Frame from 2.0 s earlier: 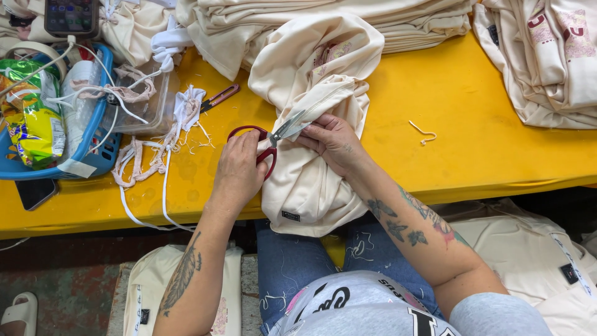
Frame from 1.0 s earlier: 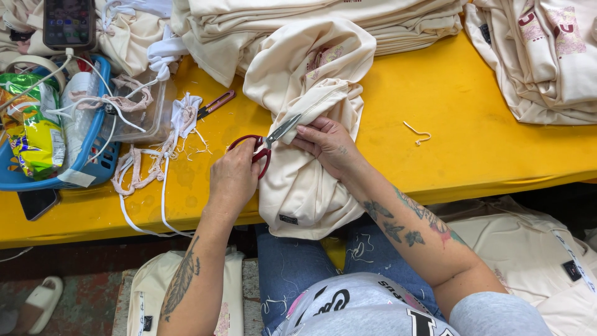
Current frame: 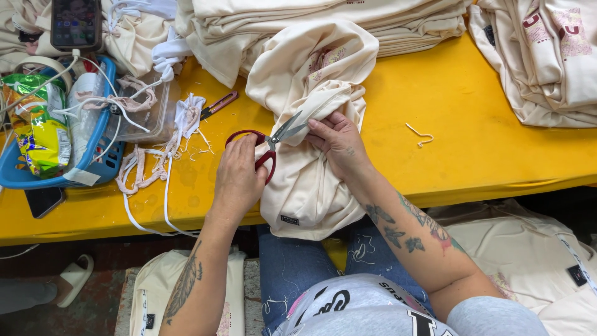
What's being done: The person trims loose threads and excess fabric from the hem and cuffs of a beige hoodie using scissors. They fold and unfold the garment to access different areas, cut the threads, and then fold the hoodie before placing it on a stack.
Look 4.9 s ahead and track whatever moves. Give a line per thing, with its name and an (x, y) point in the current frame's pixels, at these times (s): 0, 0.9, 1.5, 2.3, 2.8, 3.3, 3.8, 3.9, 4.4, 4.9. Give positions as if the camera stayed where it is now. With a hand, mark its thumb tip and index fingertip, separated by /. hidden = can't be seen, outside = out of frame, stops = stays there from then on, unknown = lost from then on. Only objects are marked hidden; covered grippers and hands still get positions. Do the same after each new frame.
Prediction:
left hand: (259, 165)/(256, 135) (262, 166)/(261, 140) (273, 154)/(266, 136) (264, 160)/(265, 133) (258, 168)/(259, 140) (260, 167)/(261, 141) (257, 166)/(259, 139) stops
right hand: (307, 121)/(310, 109) (308, 121)/(305, 115) (303, 128)/(304, 118) (308, 125)/(311, 112) (310, 123)/(308, 115) (306, 130)/(305, 120) (304, 132)/(302, 122) (304, 132)/(302, 121) (304, 130)/(303, 120) (307, 127)/(308, 115)

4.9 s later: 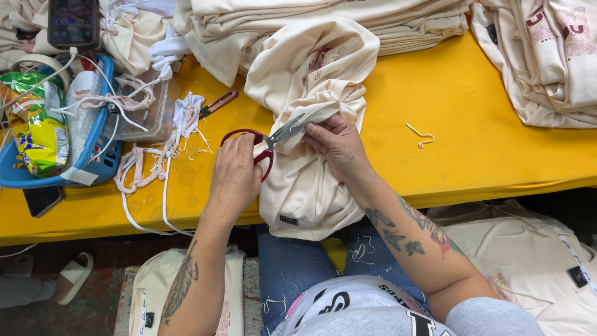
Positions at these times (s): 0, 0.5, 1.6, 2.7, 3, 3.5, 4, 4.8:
left hand: (253, 165)/(254, 136) (253, 163)/(257, 135) (253, 165)/(256, 136) (258, 168)/(259, 140) (260, 166)/(260, 139) (265, 168)/(262, 139) (269, 169)/(264, 142) (271, 166)/(265, 140)
right hand: (306, 126)/(307, 114) (299, 132)/(300, 120) (309, 124)/(311, 113) (307, 122)/(310, 106) (310, 121)/(311, 106) (305, 126)/(307, 107) (305, 125)/(309, 103) (297, 130)/(304, 100)

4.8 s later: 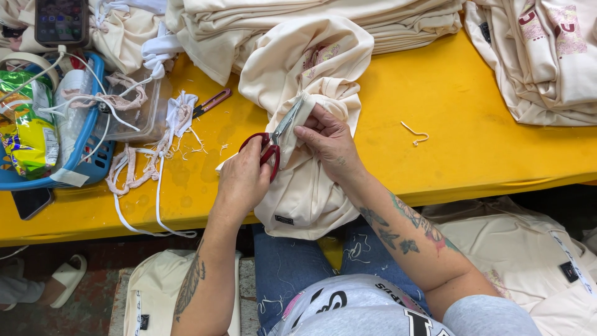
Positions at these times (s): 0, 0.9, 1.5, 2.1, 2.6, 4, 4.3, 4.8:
red-handled scissors: (273, 138) (272, 138) (270, 135) (309, 176) (264, 144) (276, 164) stops
left hand: (266, 166)/(260, 139) (267, 164)/(259, 138) (284, 148)/(273, 137) (312, 185)/(301, 168) (259, 162)/(254, 148) (271, 185)/(265, 162) (272, 181)/(266, 158) (266, 183)/(261, 160)
right hand: (292, 129)/(299, 99) (292, 135)/(303, 96) (318, 145)/(312, 140) (309, 143)/(325, 136) (328, 96)/(326, 101) (312, 137)/(313, 117) stops

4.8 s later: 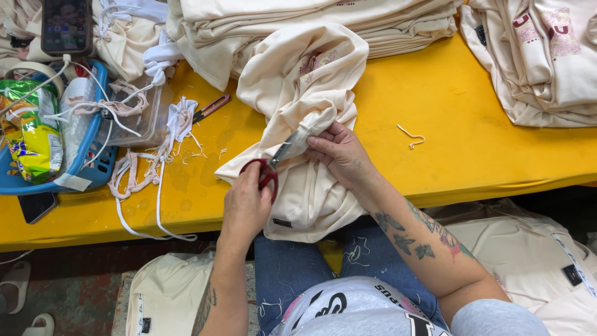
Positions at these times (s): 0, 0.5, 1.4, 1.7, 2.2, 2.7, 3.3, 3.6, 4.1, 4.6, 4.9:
red-handled scissors: (272, 165) (196, 157) (191, 151) (191, 151) (191, 151) (191, 151) (191, 151) (191, 151) (193, 151) (246, 124) (254, 114)
beige shirt with pink logo: (305, 132) (303, 134) (317, 127) (323, 133) (324, 132) (325, 130) (325, 134) (325, 133) (323, 132) (329, 132) (334, 133)
left hand: (265, 187)/(260, 164) (202, 164)/(185, 156) (264, 79)/(252, 70) (299, 109)/(298, 103) (288, 78)/(290, 64) (279, 76)/(280, 77) (256, 87)/(251, 77) (248, 96)/(243, 86) (189, 171)/(176, 170) (244, 148)/(239, 129) (242, 135)/(238, 110)
right hand: (310, 140)/(311, 124) (330, 126)/(321, 125) (340, 51)/(343, 35) (302, 78)/(313, 59) (304, 52)/(305, 74) (322, 40)/(320, 42) (317, 45)/(313, 49) (303, 58)/(301, 58) (286, 76)/(292, 62) (288, 75)/(287, 68) (288, 76)/(287, 71)

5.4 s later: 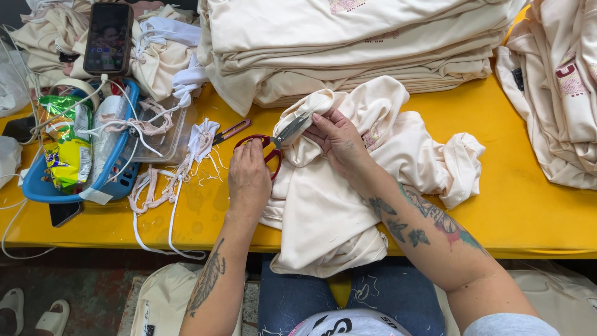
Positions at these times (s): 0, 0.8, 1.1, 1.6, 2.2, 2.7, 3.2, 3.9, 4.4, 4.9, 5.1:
red-handled scissors: (275, 143) (269, 149) (257, 124) (254, 113) (252, 115) (260, 144) (259, 140) (197, 140) stops
left hand: (261, 162)/(260, 139) (255, 165)/(254, 144) (286, 136)/(275, 125) (288, 125)/(277, 118) (269, 135)/(261, 117) (248, 158)/(248, 141) (249, 159)/(247, 143) (285, 116)/(284, 109) (228, 97)/(235, 96) (254, 104)/(247, 91) (299, 118)/(290, 103)
right hand: (311, 115)/(310, 110) (316, 114)/(316, 111) (299, 130)/(307, 108) (291, 133)/(299, 107) (300, 131)/(308, 110) (309, 122)/(316, 104) (305, 124)/(314, 104) (326, 115)/(314, 109) (350, 91)/(334, 120) (340, 101)/(332, 87) (329, 104)/(330, 77)

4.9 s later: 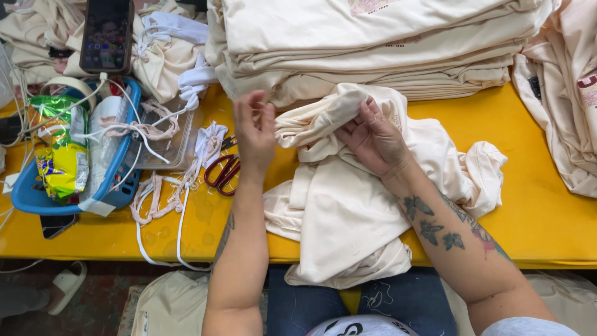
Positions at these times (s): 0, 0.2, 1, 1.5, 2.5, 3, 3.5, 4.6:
beige shirt with pink logo: (364, 182) (364, 181) (361, 179) (364, 179) (349, 171) (369, 152) (334, 181) (348, 205)
left hand: (273, 109)/(266, 95) (322, 125)/(312, 109) (310, 114)/(313, 117) (316, 119)/(316, 122) (198, 108)/(206, 105) (38, 123)/(57, 84) (146, 138)/(149, 136) (282, 151)/(293, 139)
right hand: (363, 107)/(355, 92) (352, 110)/(352, 82) (326, 129)/(343, 95) (329, 126)/(347, 112) (404, 109)/(420, 94) outside unknown

